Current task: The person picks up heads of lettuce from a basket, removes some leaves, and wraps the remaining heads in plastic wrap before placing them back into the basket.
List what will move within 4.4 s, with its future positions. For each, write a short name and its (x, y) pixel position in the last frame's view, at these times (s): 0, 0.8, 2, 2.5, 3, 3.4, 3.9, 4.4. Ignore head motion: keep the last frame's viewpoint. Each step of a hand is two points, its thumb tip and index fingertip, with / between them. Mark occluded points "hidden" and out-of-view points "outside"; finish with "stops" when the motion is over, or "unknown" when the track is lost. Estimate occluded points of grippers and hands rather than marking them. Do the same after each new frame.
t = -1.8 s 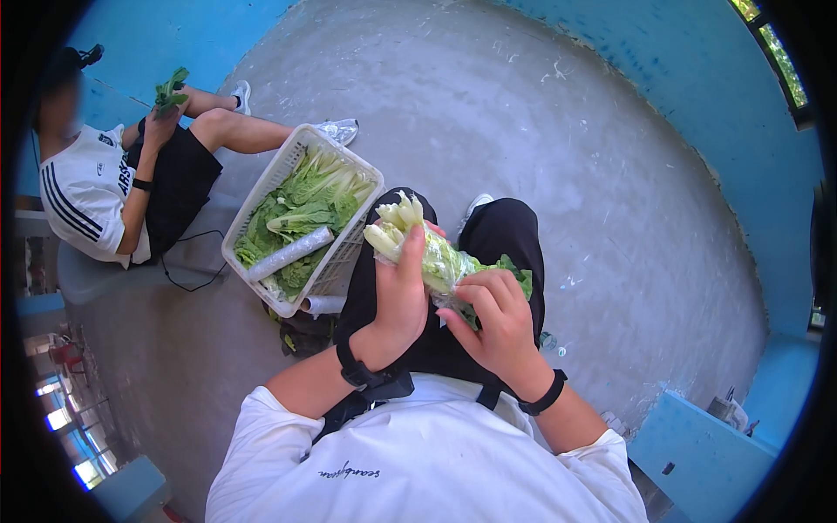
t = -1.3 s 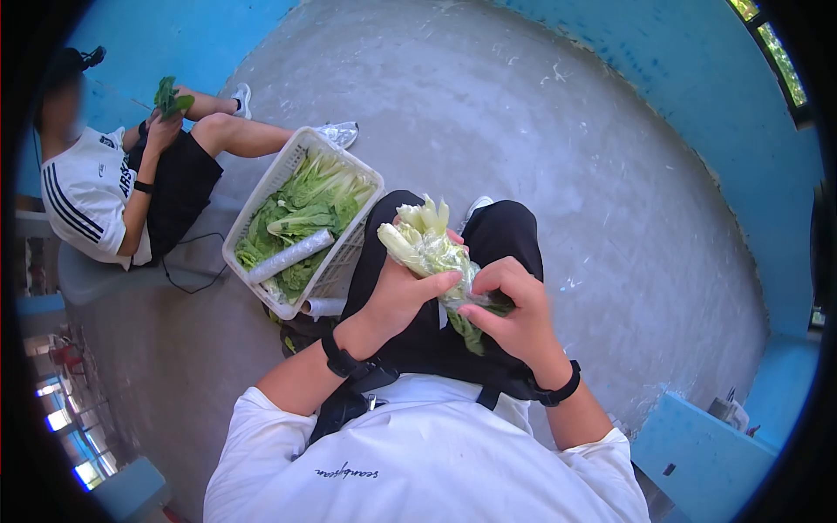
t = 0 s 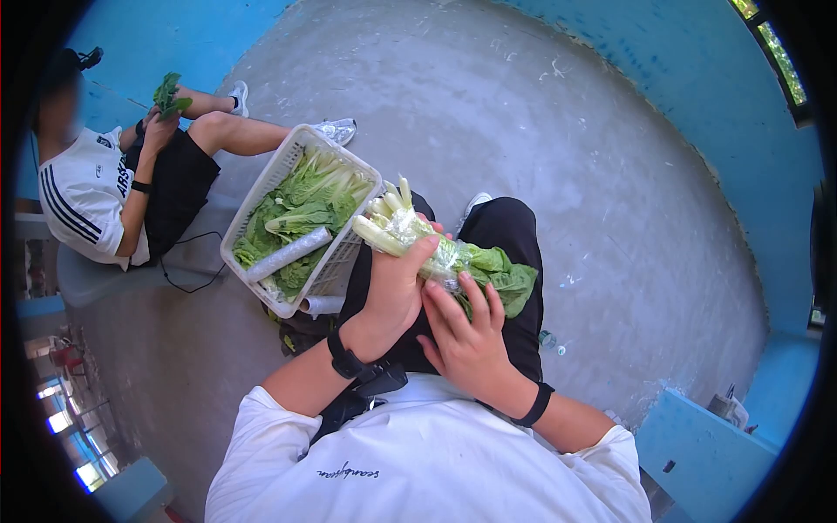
plastic-wrapped lettuce bundle: (445, 259) (439, 263) (438, 274) (467, 273) (468, 271) (468, 241) (447, 269) (464, 263)
left hand: (432, 239)/(421, 218) (457, 279)/(434, 219) (473, 292)/(459, 250) (480, 327)/(464, 226) (474, 309)/(465, 210) (468, 268)/(441, 186) (435, 278)/(457, 221) (470, 297)/(455, 236)
right hand: (429, 338)/(429, 299) (440, 313)/(453, 223) (430, 300)/(438, 259) (444, 297)/(445, 264) (467, 294)/(470, 240) (461, 243)/(469, 219) (504, 249)/(500, 211) (480, 224)/(471, 205)

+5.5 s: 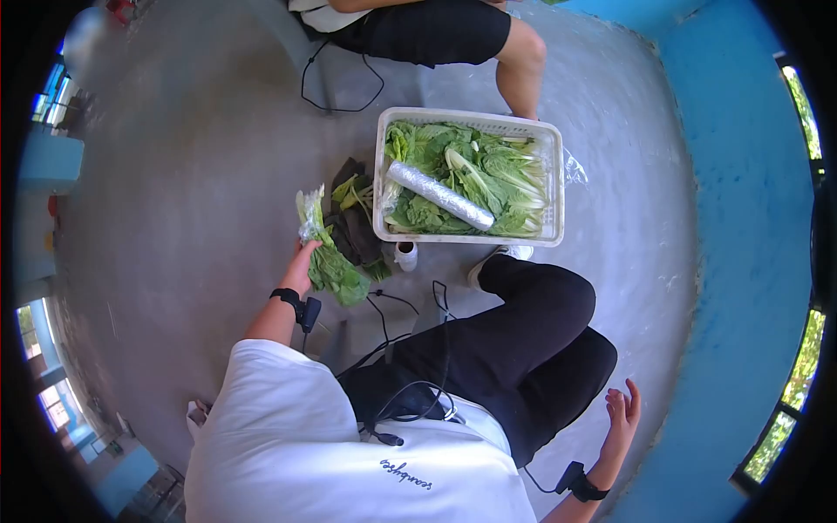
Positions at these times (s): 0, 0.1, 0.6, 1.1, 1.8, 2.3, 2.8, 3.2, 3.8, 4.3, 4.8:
plastic-wrapped lettuce bundle: (324, 251) (327, 255) (330, 266) (324, 273) (334, 249) (395, 243) (555, 317) (598, 339) (623, 343) (610, 367) (573, 322)
left hand: (319, 242)/(315, 234) (324, 252)/(317, 243) (333, 266)/(324, 259) (329, 274)/(320, 268) (331, 249)/(326, 237) (382, 242)/(390, 230) (512, 333)/(537, 283) (569, 350)/(582, 291) (587, 353)/(598, 296) (572, 376)/(585, 332) (558, 323)/(566, 275)
right hand: (621, 392)/(627, 381) (611, 398)/(618, 385) (583, 399)/(588, 387) (563, 396)/(569, 382) (576, 407)/(581, 393) (592, 414)/(591, 397) (578, 358)/(591, 315) (589, 323)/(587, 300) (608, 341)/(604, 305) (616, 333)/(614, 321) (627, 348)/(619, 308)

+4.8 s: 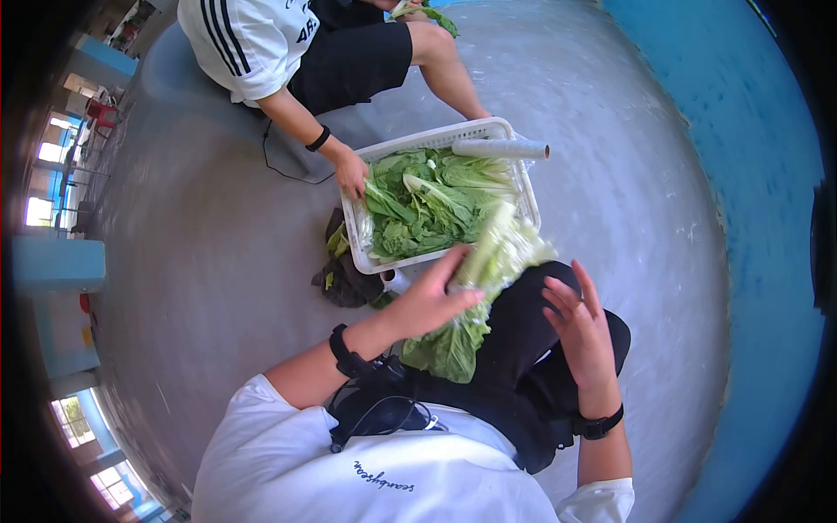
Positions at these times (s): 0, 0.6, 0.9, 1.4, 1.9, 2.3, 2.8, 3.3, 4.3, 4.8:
plastic-wrapped lettuce bundle: (473, 288) (343, 245) (337, 199) (358, 235) (363, 209) (374, 208) stops
left hand: (480, 296)/(484, 248) (336, 232)/(339, 218) (334, 214)/(332, 186) (358, 257)/(377, 237) (367, 228)/(374, 228) (377, 254)/(389, 235) (385, 252)/(395, 236) (437, 284)/(444, 281) (387, 227)/(365, 222) (381, 222)/(365, 221)
right hand: (577, 305)/(574, 266) (623, 309)/(617, 291) (634, 310)/(623, 292) (628, 316)/(620, 306) (636, 338)/(627, 331) (631, 339)/(622, 332) (633, 348)/(625, 340) (624, 352)/(631, 332) (623, 335)/(624, 328) (622, 336)/(623, 329)

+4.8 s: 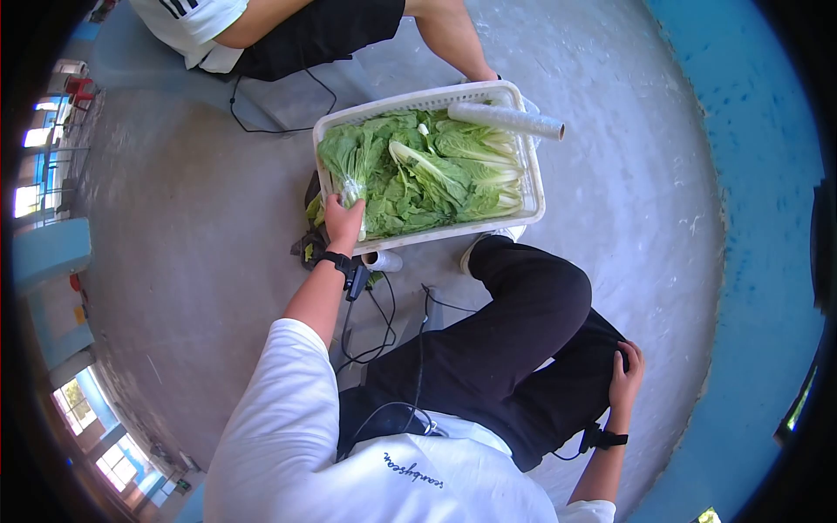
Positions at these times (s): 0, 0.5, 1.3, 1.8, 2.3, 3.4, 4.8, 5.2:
plastic-wrapped lettuce bundle: (349, 183) (320, 177) (346, 185) stops
head of lettuce: (425, 166) (425, 166) (425, 166) (425, 166) (424, 173) (502, 318) (544, 429) (583, 453)
bunch of loose lettuce leaves: hidden hidden hidden hidden hidden hidden (641, 441) (625, 472)
left hand: (361, 200)/(343, 197) (333, 195)/(316, 192) (359, 210)/(334, 197) (432, 203)/(426, 179) (423, 154)/(388, 156) (551, 305)/(553, 254) (563, 447)/(580, 422) (609, 456)/(628, 418)
right hand: (619, 355)/(622, 347) (618, 353)/(621, 345) (618, 352)/(621, 344) (613, 361)/(618, 344) (626, 350)/(628, 339) (627, 382)/(625, 381) (634, 440)/(645, 433) (606, 464)/(630, 450)

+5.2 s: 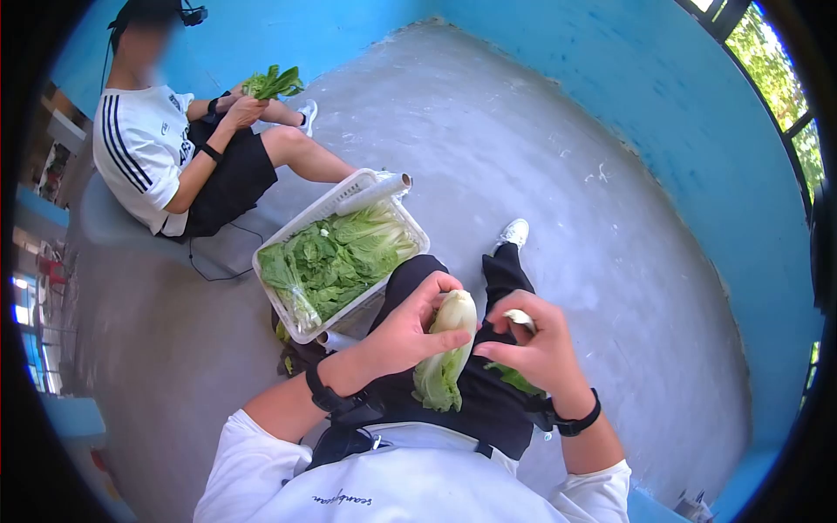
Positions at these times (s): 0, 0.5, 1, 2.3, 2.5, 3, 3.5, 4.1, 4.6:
head of lettuce: (446, 344) (446, 348) (415, 329) (416, 355) (414, 360) (408, 345) (426, 343) (432, 349) (422, 354)
bunch of loose lettuce leaves: (518, 348) (501, 348) (558, 311) (474, 349) (473, 340) (517, 308) (478, 342) (486, 355) (500, 361)
left hand: (467, 333)/(463, 297) (476, 337)/(474, 307) (447, 318)/(441, 283) (431, 334)/(434, 313) (433, 344)/(438, 320) (423, 328)/(430, 305) (444, 341)/(439, 317) (452, 358)/(450, 334) (445, 366)/(448, 343)
right hand: (478, 344)/(497, 324) (492, 339)/(493, 321) (547, 306)/(552, 299) (445, 329)/(450, 318) (458, 332)/(451, 323) (504, 290)/(503, 292) (451, 331)/(459, 315) (470, 345)/(469, 331) (490, 351)/(489, 336)

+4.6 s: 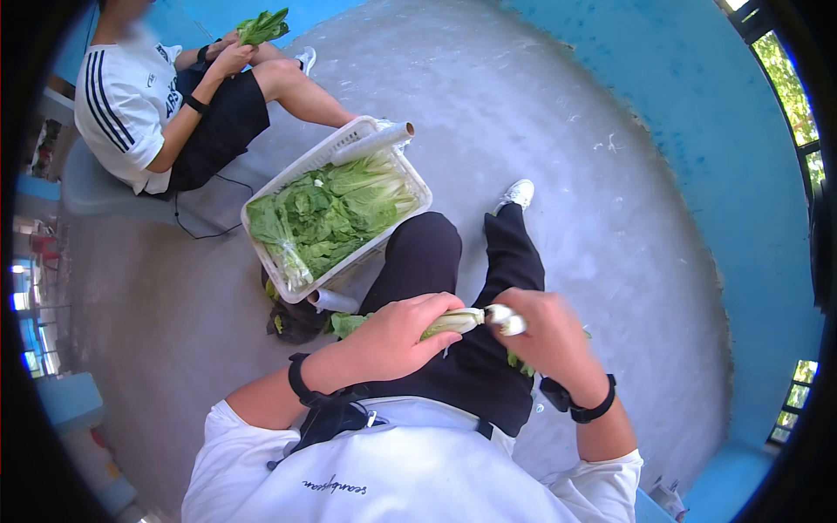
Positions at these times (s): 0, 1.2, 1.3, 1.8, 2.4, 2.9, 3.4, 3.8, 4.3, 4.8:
head of lettuce: (429, 324) (446, 328) (444, 328) (431, 327) (460, 338) (451, 319) (439, 340) (433, 346) (452, 324) (454, 326)
bunch of loose lettuce leaves: (515, 336) (524, 334) (524, 338) (544, 331) (508, 332) (493, 332) (499, 332) (507, 338) (517, 301) (511, 299)
left hand: (453, 339)/(458, 313) (470, 333)/(469, 315) (468, 335)/(469, 318) (437, 285)/(468, 286) (460, 309)/(465, 277) (454, 308)/(457, 282) (461, 331)/(453, 311) (459, 333)/(457, 315) (493, 336)/(477, 290) (493, 333)/(473, 294)
right hand: (505, 324)/(505, 308) (488, 324)/(492, 312) (497, 330)/(499, 318) (531, 310)/(526, 309) (469, 320)/(484, 297) (471, 312)/(473, 284) (479, 319)/(478, 297) (473, 327)/(479, 296) (509, 267)/(504, 238) (505, 267)/(502, 263)

